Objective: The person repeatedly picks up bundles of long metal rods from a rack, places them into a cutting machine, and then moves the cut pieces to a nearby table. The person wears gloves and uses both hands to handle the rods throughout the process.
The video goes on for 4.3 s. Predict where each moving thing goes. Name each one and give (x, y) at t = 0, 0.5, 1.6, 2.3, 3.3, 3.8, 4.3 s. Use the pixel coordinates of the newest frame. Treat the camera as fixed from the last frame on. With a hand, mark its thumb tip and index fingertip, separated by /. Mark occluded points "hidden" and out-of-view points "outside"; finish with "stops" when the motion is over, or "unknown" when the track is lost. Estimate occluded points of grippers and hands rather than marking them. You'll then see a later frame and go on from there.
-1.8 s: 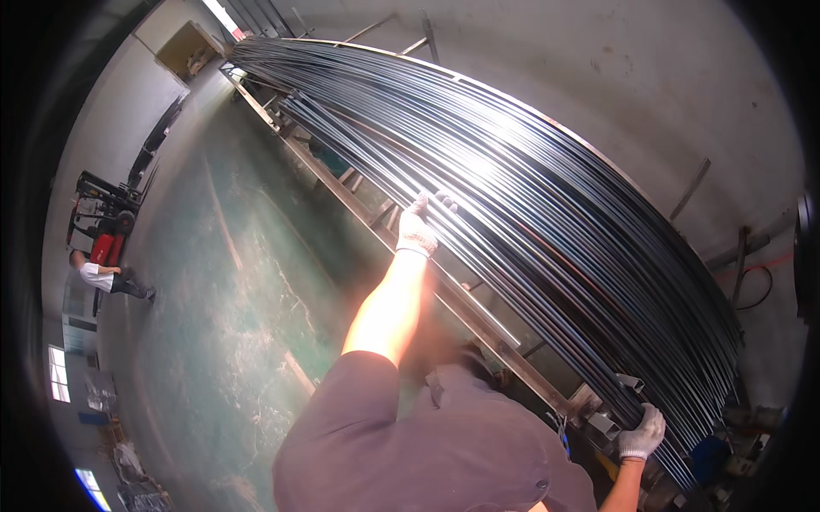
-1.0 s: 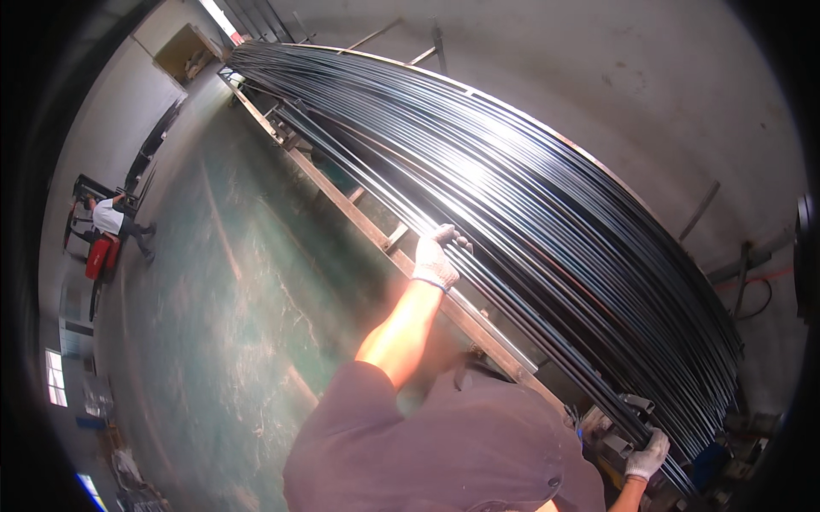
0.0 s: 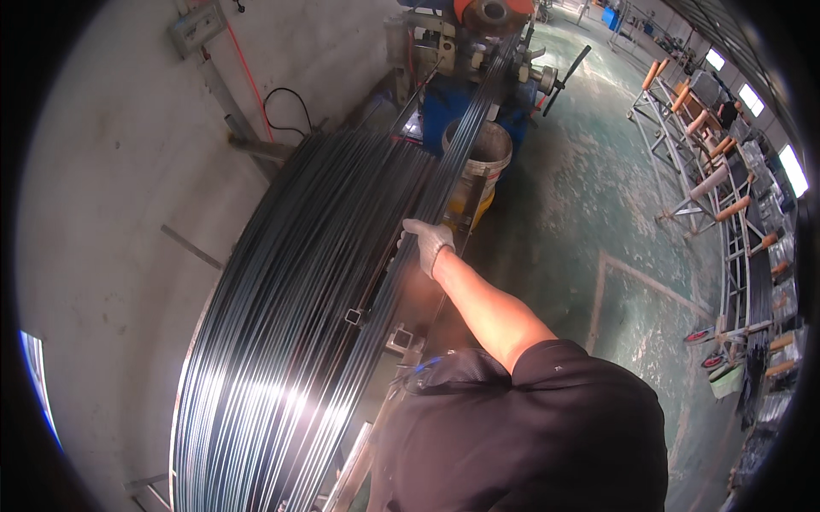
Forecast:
bundle of long dark metal rods: (382, 314) (382, 305) (362, 271) (358, 306) (417, 279) (406, 275) (358, 302)
left hand: (294, 506)/(280, 501) (312, 496)/(286, 495) (319, 427)/(315, 429) (314, 429)/(314, 435) (313, 456)/(309, 456) (314, 448)/(310, 447) (314, 431)/(315, 437)
right hand: (406, 221)/(404, 227) (409, 212)/(413, 214) (411, 149)/(414, 147) (418, 99)/(408, 98) (359, 154)/(347, 155) (330, 200)/(306, 183) (357, 209)/(323, 194)

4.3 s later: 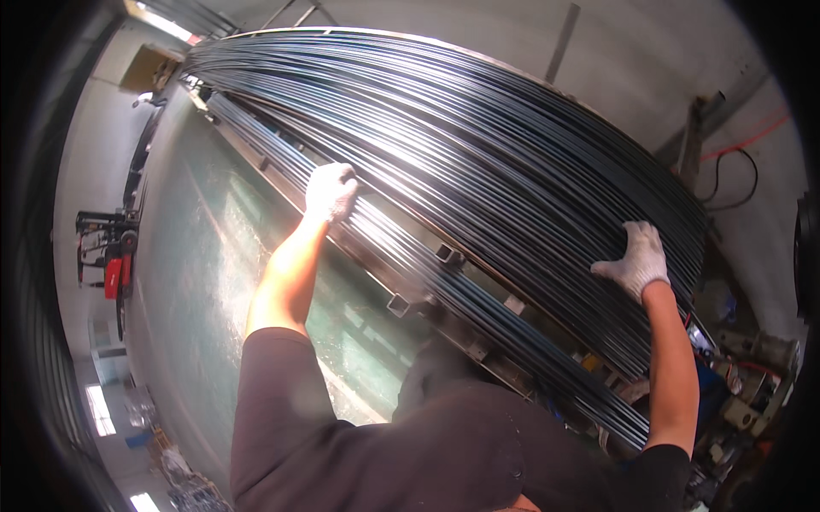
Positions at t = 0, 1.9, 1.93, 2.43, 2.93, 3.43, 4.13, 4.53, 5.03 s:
bundle of long dark metal rods: (429, 275) (284, 312) stops
bundle of long dark metal rods: hidden hidden hidden (462, 198) (458, 207) (400, 286) (597, 449) (646, 479) (677, 507)
left hand: (354, 180)/(351, 179) (368, 179)/(368, 177) (368, 179)/(367, 177) (380, 157)/(372, 161) (325, 108)/(341, 103) (264, 162)/(278, 152) (330, 165)/(331, 180) (455, 259)/(468, 258) (594, 411)/(607, 396)
right hand: (600, 269)/(628, 225) (626, 268)/(631, 239) (627, 268)/(632, 239) (632, 297)/(643, 249) (625, 365)/(641, 347) (669, 492)/(691, 491) outside outside unknown

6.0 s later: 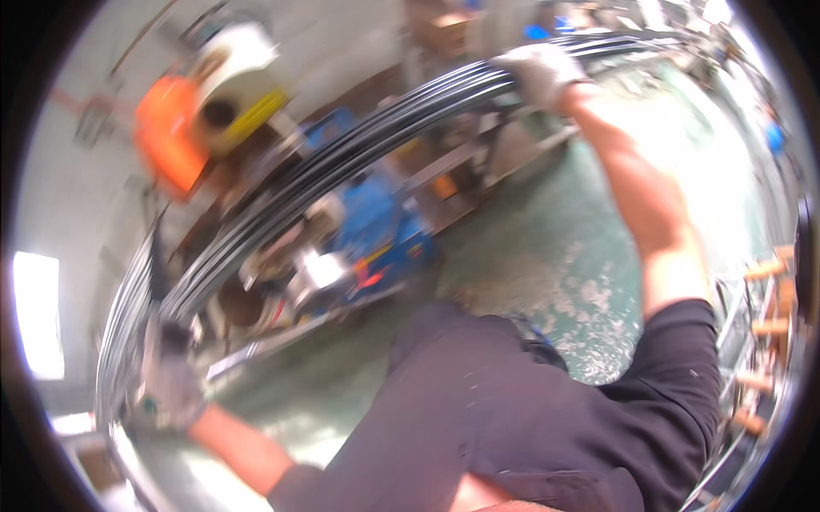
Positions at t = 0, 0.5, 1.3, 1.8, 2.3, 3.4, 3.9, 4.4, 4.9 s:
bundle of long dark metal rods: (320, 166) (493, 64) (542, 57) (567, 48) (584, 44) (606, 41) (632, 33) (642, 36) (649, 37)
left hand: (152, 325)/(155, 309) (408, 106)/(391, 86) (542, 64)/(542, 55) (566, 48)/(560, 40) (561, 59)/(555, 49) (536, 62)/(533, 47) (618, 45)/(613, 31) (632, 43)/(627, 36) (642, 46)/(637, 38)
right hand: (516, 82)/(499, 67) (558, 48)/(543, 44) (631, 43)/(624, 36) (631, 33)/(628, 29) (626, 38)/(625, 35) (633, 33)/(628, 32) (648, 36)/(644, 34) (655, 37)/(652, 33) (663, 41)/(660, 33)

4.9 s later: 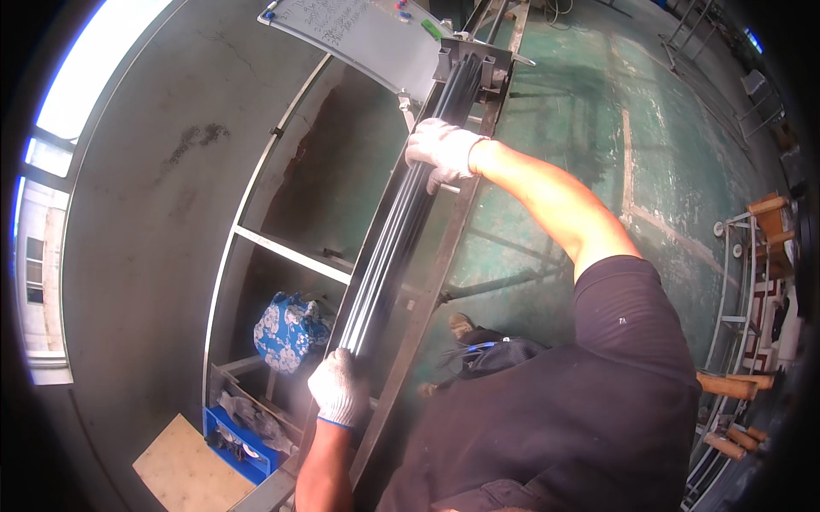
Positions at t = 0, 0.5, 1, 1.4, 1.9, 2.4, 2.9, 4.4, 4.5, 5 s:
bundle of long dark metal rods: (378, 282) (369, 288) (325, 446) (276, 435) (276, 435) (276, 435) outside stops
left hand: (366, 368)/(346, 365) (385, 316)/(366, 311) (406, 417)/(387, 410) (435, 501)/(429, 498) outside outside outside outside outside outside
right hand: (433, 188)/(416, 162) (388, 257)/(381, 232) (408, 171)/(404, 160) (367, 431)/(355, 435) outside outside outside outside outside outside

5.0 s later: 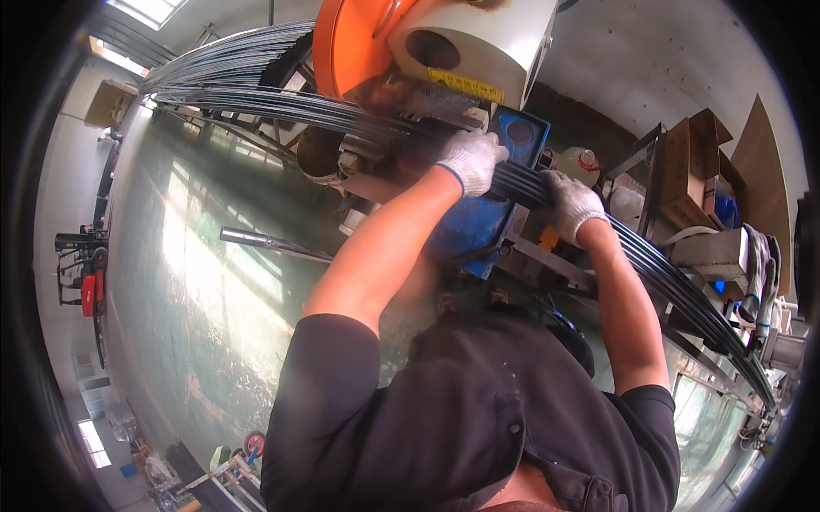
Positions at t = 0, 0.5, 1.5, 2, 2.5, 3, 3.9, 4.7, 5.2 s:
bundle of long dark metal rods: (519, 183) (520, 177) (465, 98) (465, 98) (465, 98) (234, 106) (216, 93) (221, 90) (215, 93)
left hand: (486, 165)/(497, 160) (486, 161)/(498, 154) (295, 295)/(298, 286) (232, 230)/(240, 228) (197, 159)/(204, 159) (209, 110)/(220, 110) (195, 95)/(201, 95) (207, 82)/(213, 80) (202, 93)/(202, 88)
right hand: (544, 209)/(544, 176) (546, 196)/(543, 179) (497, 306)/(497, 307) (325, 223)/(331, 224) (234, 125)/(240, 126) (241, 98)/(243, 101) (234, 101)/(233, 112) (239, 83)/(244, 82) (234, 92)/(235, 90)

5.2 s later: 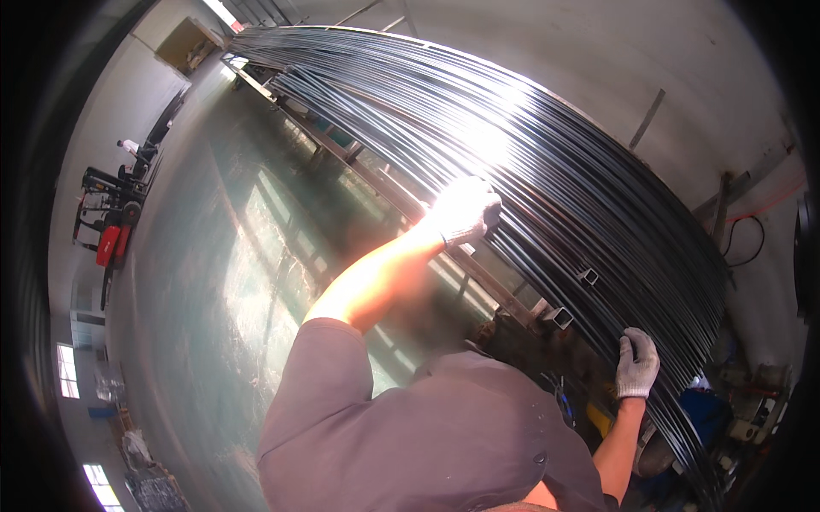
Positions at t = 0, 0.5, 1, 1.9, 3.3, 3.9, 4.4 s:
bundle of long dark metal rods: (557, 279) (486, 217) (393, 160) (346, 108) (339, 111) (364, 123) (403, 141)
left hand: (489, 219)/(492, 207) (439, 207)/(440, 184) (329, 208)/(328, 200) (279, 175)/(283, 175) (280, 100)/(279, 89) (307, 105)/(315, 86) (324, 97)/(328, 89)
right hand: (626, 342)/(629, 336) (559, 270)/(563, 262) (366, 155)/(376, 131) (328, 84)/(337, 84) (305, 100)/(311, 97) (340, 116)/(347, 96) (344, 111)/(351, 103)

